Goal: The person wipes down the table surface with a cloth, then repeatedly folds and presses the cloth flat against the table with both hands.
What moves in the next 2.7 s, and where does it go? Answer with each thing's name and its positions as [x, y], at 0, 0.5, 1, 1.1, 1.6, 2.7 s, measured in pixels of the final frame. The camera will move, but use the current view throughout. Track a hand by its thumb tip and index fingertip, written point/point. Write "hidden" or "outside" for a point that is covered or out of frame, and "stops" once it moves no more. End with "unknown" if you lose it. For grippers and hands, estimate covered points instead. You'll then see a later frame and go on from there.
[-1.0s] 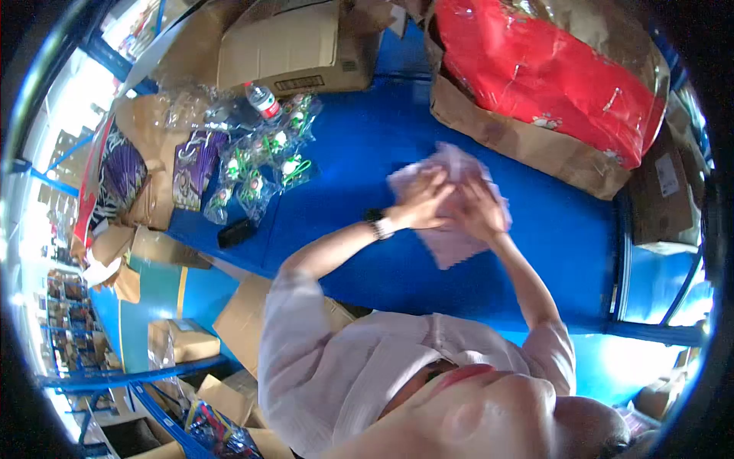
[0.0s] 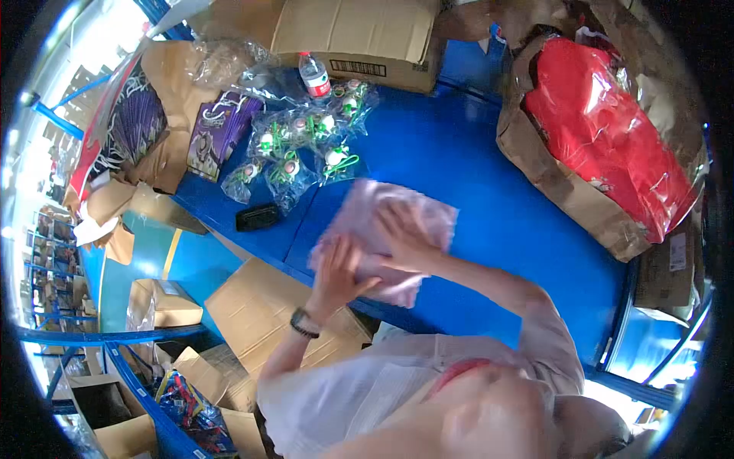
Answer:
pink cloth: [383, 242] [330, 251] [502, 230] [540, 247] [552, 278] [390, 264]
left hand: [376, 279]/[360, 241] [320, 262]/[295, 238] [498, 233]/[501, 196] [533, 248]/[545, 215] [544, 288]/[558, 252] [376, 282]/[371, 245]
right hand: [377, 256]/[376, 215] [323, 255]/[315, 229] [506, 234]/[520, 213] [547, 252]/[559, 238] [555, 281]/[572, 270] [399, 274]/[393, 246]

